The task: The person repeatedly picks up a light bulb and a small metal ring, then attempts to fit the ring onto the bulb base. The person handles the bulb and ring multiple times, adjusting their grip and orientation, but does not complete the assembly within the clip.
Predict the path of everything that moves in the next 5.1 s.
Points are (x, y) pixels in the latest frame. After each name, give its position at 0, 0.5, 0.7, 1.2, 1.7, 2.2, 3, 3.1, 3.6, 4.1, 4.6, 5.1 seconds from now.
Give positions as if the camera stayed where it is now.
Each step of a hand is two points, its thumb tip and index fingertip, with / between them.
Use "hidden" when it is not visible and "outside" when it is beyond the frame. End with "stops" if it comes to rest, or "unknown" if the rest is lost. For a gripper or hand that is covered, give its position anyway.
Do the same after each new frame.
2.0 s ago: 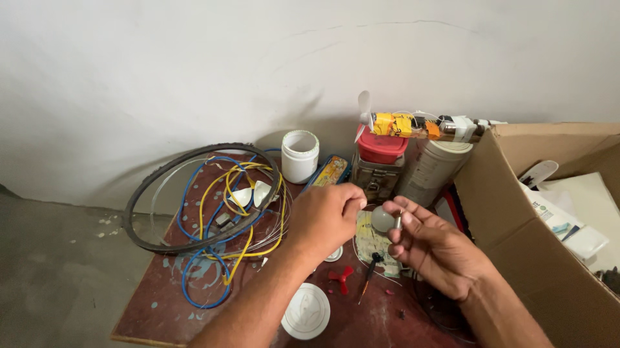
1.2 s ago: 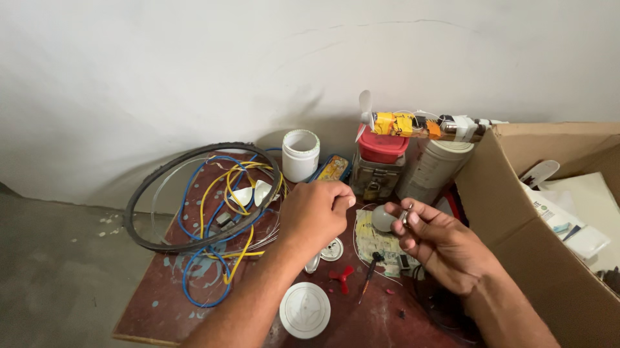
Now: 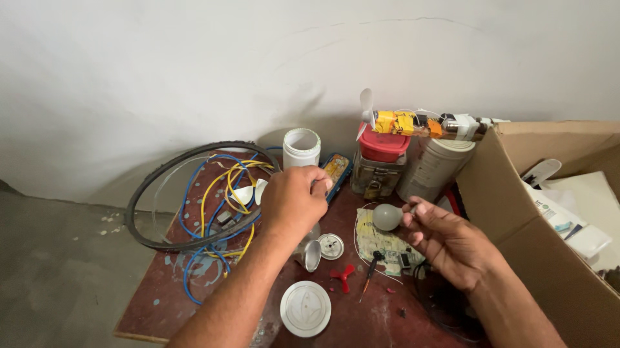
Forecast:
small metal motor rotor: (414, 210) (414, 210) (417, 208) (429, 206) (434, 206) (435, 207) (390, 218) (393, 220) (394, 215) (408, 209) (420, 209) (426, 209)
left hand: (327, 180)/(325, 180) (320, 178)/(319, 176) (314, 175)/(312, 172) (283, 166)/(281, 164) (267, 166)/(266, 163) (243, 168)/(244, 165) (382, 202)/(388, 188) (389, 206)/(388, 208) (385, 212)/(382, 211) (372, 203)/(371, 205) (354, 191)/(350, 193) (335, 184)/(332, 184)
right hand: (423, 208)/(412, 200) (421, 211)/(406, 199) (413, 215)/(407, 206) (430, 214)/(422, 206) (429, 210)/(423, 210) (433, 213)/(426, 210) (390, 227)/(385, 214) (390, 227)/(385, 215) (398, 217)/(385, 212) (406, 214)/(399, 208) (418, 213)/(412, 209) (422, 208)/(417, 214)

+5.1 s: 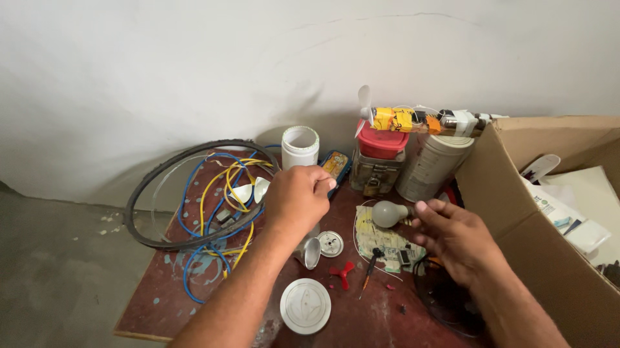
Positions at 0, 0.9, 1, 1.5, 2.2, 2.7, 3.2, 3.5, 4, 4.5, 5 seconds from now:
small metal motor rotor: (424, 205) (427, 204) (434, 206) (435, 209) (412, 218) (401, 218) (397, 215) (403, 215) (406, 210) (415, 206) (411, 209)
left hand: (333, 180)/(331, 180) (310, 171)/(308, 169) (302, 171)/(300, 169) (262, 168)/(261, 164) (251, 185)/(245, 174) (392, 198)/(392, 179) (382, 208)/(379, 210) (392, 214)/(387, 213) (390, 209)/(388, 209) (381, 209)/(381, 211) (375, 202)/(374, 203)
right hand: (420, 203)/(416, 210) (427, 212)/(419, 209) (424, 205)/(424, 207) (427, 212)/(425, 208) (417, 218)/(413, 214) (390, 223)/(385, 217) (402, 224)/(390, 211) (402, 221)/(397, 209) (403, 217)/(401, 210) (409, 207)/(407, 204) (422, 207)/(413, 203)

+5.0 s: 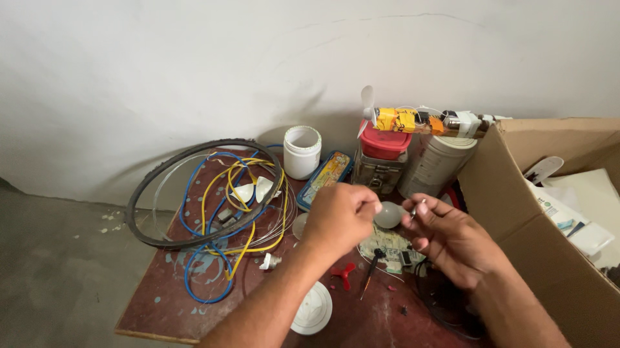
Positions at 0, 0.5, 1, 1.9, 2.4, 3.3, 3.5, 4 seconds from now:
small metal motor rotor: (415, 211) (414, 208) (432, 203) (430, 208) (421, 215) (411, 215) (399, 219) (401, 218)
left hand: (379, 204)/(377, 204) (367, 195)/(366, 195) (342, 185)/(340, 185) (283, 168)/(280, 166) (257, 169)/(254, 167) (261, 177)/(249, 153) (299, 169)/(303, 147) (391, 214)/(383, 213)
right hand: (425, 209)/(416, 204) (416, 213)/(405, 211) (425, 202)/(420, 204) (430, 211)/(437, 209) (423, 216)/(431, 218) (420, 220)/(415, 210) (400, 226)/(397, 214) (396, 225)/(387, 214)

